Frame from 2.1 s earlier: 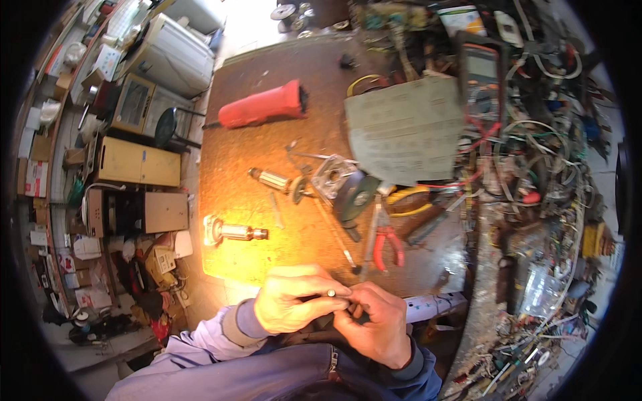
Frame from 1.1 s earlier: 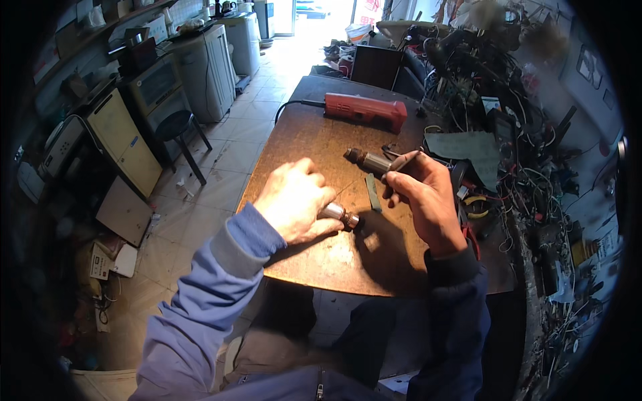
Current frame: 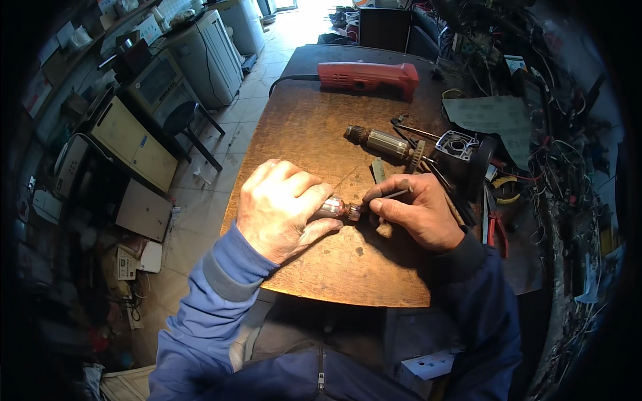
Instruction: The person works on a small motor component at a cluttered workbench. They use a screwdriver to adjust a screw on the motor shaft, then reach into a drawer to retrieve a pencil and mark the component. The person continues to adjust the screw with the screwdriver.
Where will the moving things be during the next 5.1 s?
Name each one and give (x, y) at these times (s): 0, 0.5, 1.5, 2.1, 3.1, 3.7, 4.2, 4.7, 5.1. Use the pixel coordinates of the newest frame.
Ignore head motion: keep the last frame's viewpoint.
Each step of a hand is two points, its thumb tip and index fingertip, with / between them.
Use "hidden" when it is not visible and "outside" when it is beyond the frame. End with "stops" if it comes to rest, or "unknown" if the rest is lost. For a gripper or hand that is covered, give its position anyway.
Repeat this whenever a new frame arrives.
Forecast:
right hand: (373, 204)/(366, 201) (369, 206)/(363, 201) (367, 213)/(364, 212) (365, 214)/(362, 212) (365, 216)/(363, 212) (366, 216)/(365, 214) stops

